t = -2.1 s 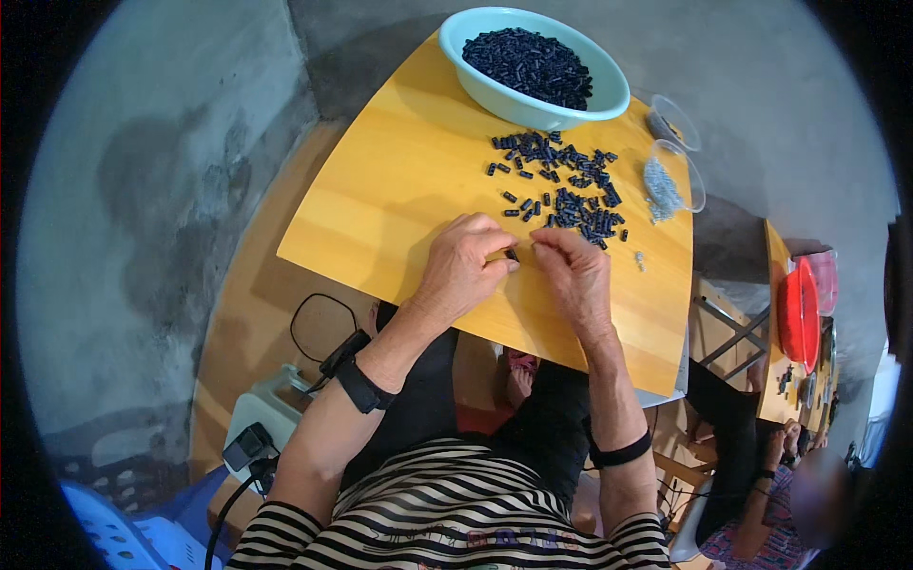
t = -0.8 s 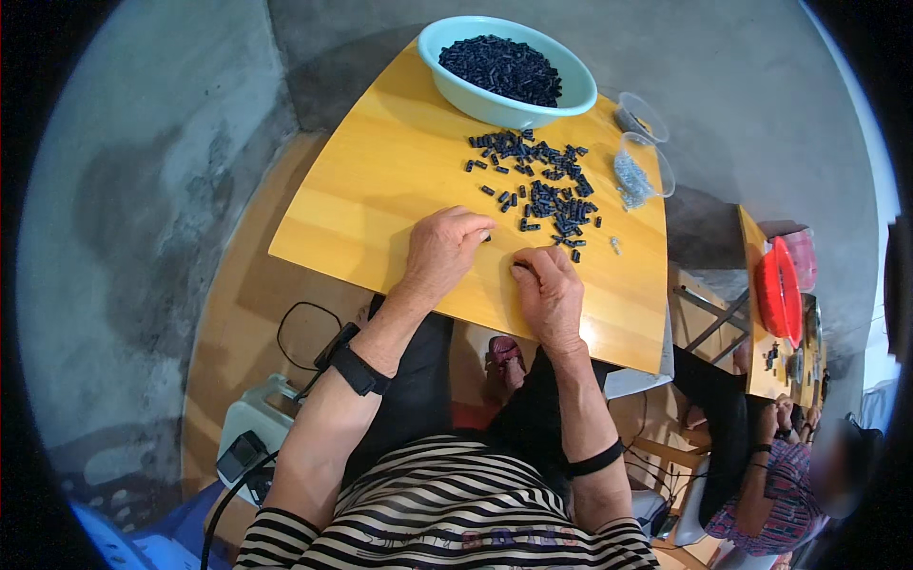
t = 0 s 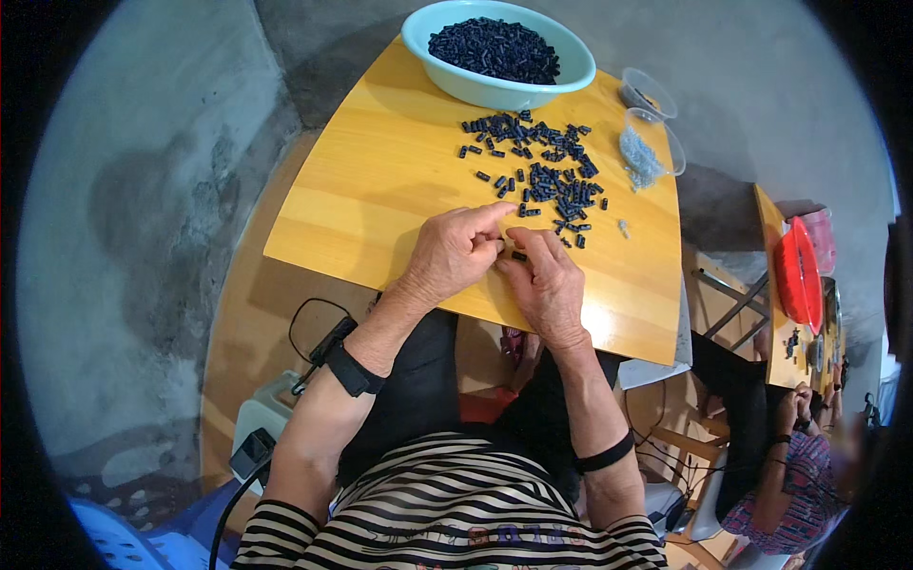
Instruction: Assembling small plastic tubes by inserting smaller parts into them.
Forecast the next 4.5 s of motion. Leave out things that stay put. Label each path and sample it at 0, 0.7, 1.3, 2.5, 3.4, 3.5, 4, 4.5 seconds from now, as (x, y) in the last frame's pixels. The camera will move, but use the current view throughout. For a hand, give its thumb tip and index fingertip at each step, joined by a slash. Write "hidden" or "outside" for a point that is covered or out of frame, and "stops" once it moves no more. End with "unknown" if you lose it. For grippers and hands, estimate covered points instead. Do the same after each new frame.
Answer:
small black plastic tube: (499, 244) (528, 251) (515, 293) (502, 264) (507, 265) (512, 270) (538, 290) (535, 292)
small black plastic insert: hidden hidden hidden hidden (567, 260) (573, 277) (558, 281) (551, 292)
left hand: (492, 240)/(508, 208) (500, 250)/(503, 218) (507, 296)/(510, 295) (500, 271)/(501, 257) (498, 273)/(499, 264) (503, 276)/(508, 267) (532, 299)/(537, 286) (528, 301)/(532, 286)
right hand: (507, 261)/(514, 236) (521, 265)/(533, 248) (497, 314)/(518, 287) (569, 291)/(572, 283) (575, 257)/(571, 253) (585, 270)/(572, 265) (572, 281)/(560, 270) (563, 293)/(552, 280)

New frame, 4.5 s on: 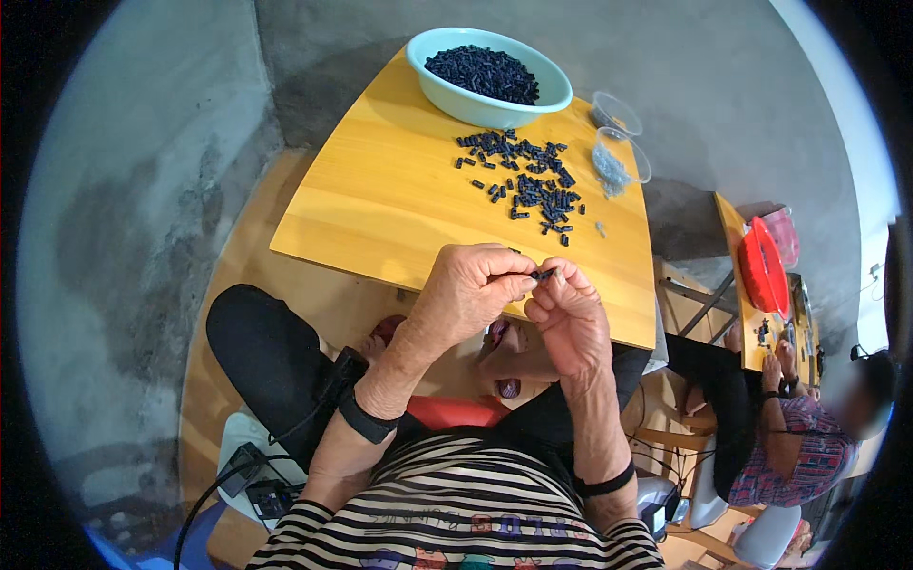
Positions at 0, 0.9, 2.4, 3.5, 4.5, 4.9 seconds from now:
small black plastic tube: (534, 275) (525, 232) (493, 266) (539, 284) hidden hidden
small black plastic insert: (548, 274) (550, 235) hidden hidden hidden hidden
tiny silver spring: hidden hidden (603, 243) (551, 285) (564, 284) (558, 287)
left hand: (528, 283)/(530, 271) (521, 236)/(520, 230) (490, 271)/(489, 265) (536, 287)/(541, 276) (538, 274)/(546, 269) (545, 287)/(547, 282)
right hand: (559, 273)/(548, 264) (551, 243)/(552, 238) (614, 246)/(614, 242) (557, 286)/(549, 289) (570, 281)/(563, 289) (566, 286)/(560, 292)

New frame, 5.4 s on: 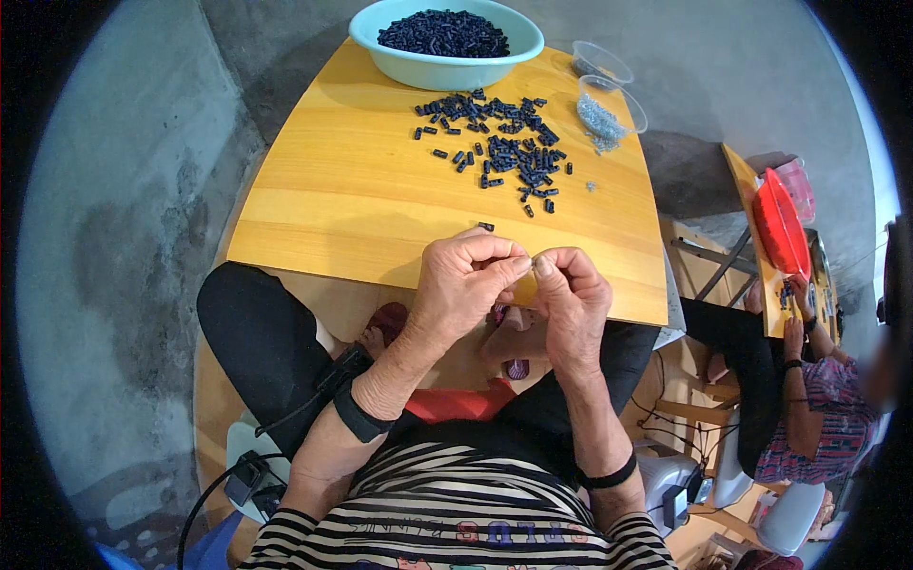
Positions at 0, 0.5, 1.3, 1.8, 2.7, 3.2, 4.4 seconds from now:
tiny silver spring: (534, 262) (526, 261) (533, 262) (543, 270) (559, 285) (554, 280) (547, 276)
left hand: (523, 260)/(523, 258) (520, 258)/(521, 256) (524, 262)/(526, 261) (530, 268)/(533, 262) (514, 278)/(518, 259) (518, 285)/(521, 264) (520, 284)/(523, 268)
right hand: (542, 260)/(538, 268) (598, 219)/(601, 219) (617, 221)/(613, 216) (546, 271)/(538, 262) (563, 281)/(548, 278) (564, 275)/(552, 271) (560, 273)/(546, 268)

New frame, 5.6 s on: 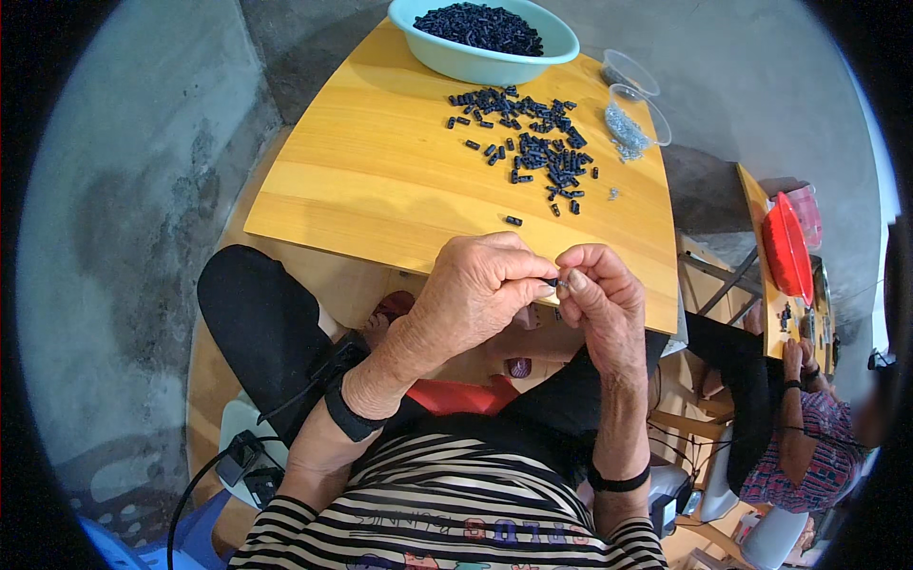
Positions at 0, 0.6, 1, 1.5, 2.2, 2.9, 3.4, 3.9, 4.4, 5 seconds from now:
small black plastic tube: (549, 281) (545, 267) (552, 270) (551, 271) (551, 273) (552, 276) (545, 281) (534, 277) (502, 250) (486, 229)
small black plastic tube: (514, 221) (514, 221) (514, 221) (514, 221) (514, 221) (514, 221) (514, 221) (514, 221) (514, 221) (536, 216)
tiny silver spring: (562, 282) (580, 268) hidden hidden hidden hidden hidden hidden hidden hidden
left hand: (543, 288)/(548, 273) (541, 277)/(543, 264) (549, 278)/(551, 269) (547, 278)/(548, 272) (543, 277)/(546, 271) (546, 281)/(549, 268) (539, 287)/(543, 272) (530, 286)/(533, 272) (494, 260)/(496, 249) (478, 238)/(482, 231)
right hand: (572, 272)/(563, 260) (583, 264)/(570, 258) (568, 263)/(559, 256) (557, 271)/(556, 264) (551, 285)/(555, 260) (564, 275)/(557, 259) (550, 280)/(549, 262) (539, 278)/(537, 259) (546, 244)/(545, 225) (542, 225)/(544, 220)

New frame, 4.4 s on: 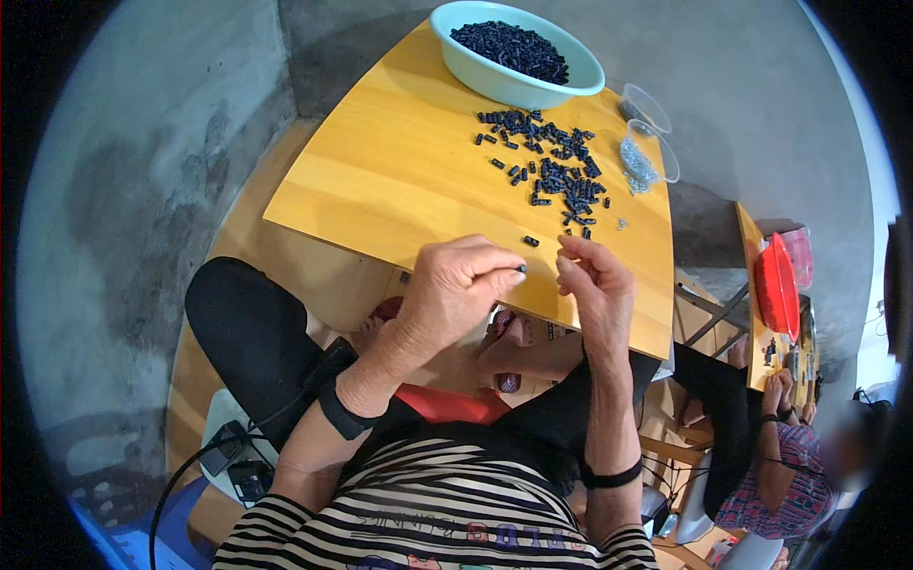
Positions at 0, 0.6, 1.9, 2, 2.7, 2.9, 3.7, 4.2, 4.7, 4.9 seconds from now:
small black plastic tube: (521, 268) (509, 247) (535, 271) (537, 271) (546, 281) (546, 282) (550, 288) (546, 286) (549, 279) (550, 279)
small black plastic tube: (531, 241) (549, 238) (572, 255) (574, 256) (556, 274) stops
left hand: (512, 276)/(515, 266) (501, 254)/(504, 248) (527, 276)/(529, 270) (528, 278)/(531, 270) (539, 288)/(541, 283) (541, 290)/(542, 285) (547, 294)/(551, 292) (545, 292)/(548, 290) (546, 287)/(550, 282) (546, 286)/(550, 280)
right hand: (559, 266)/(559, 247) (554, 247)/(556, 243) (580, 244)/(577, 239) (582, 253)/(574, 242) (567, 272)/(553, 261) (563, 274)/(553, 263) (558, 280)/(553, 273) (550, 282)/(546, 273) (562, 285)/(552, 261) (578, 269)/(555, 255)

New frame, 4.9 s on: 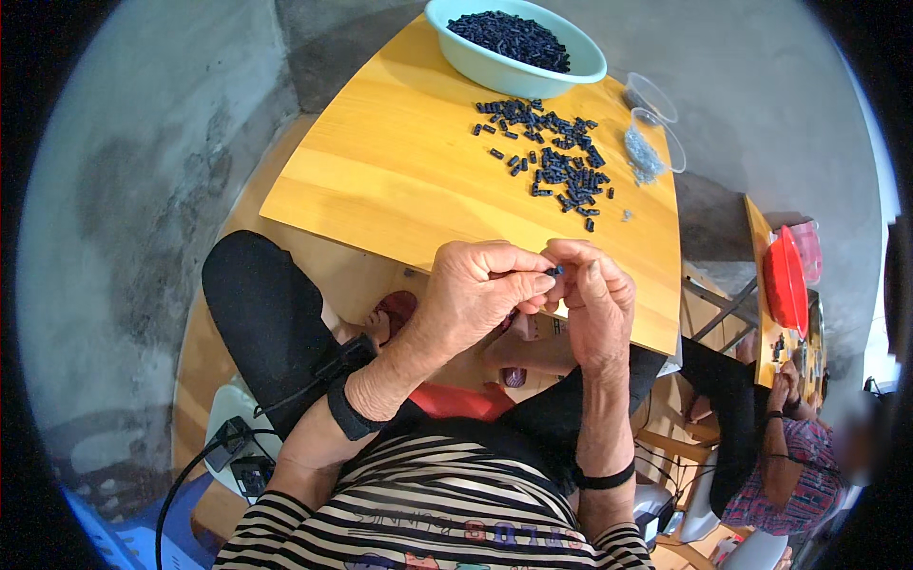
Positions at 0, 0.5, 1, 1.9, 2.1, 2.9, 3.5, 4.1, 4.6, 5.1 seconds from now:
small black plastic tube: (551, 272) (547, 281) (546, 278) (539, 243) (538, 243) (539, 246) hidden hidden (535, 250) hidden
left hand: (546, 280)/(550, 273) (543, 287)/(548, 277) (547, 287)/(549, 279) (539, 249)/(533, 238) (538, 250)/(528, 240) (533, 255)/(534, 244) (528, 253)/(530, 244) (531, 249)/(527, 226) (526, 256)/(530, 244) (520, 249)/(522, 228)
right hand: (580, 261)/(555, 247) (562, 261)/(544, 259) (549, 258)/(539, 241) (543, 236)/(538, 230) (542, 235)/(538, 229) (552, 153)/(528, 153) (521, 162)/(489, 171) (498, 177)/(478, 188) (596, 144)/(517, 152) (509, 173)/(481, 178)

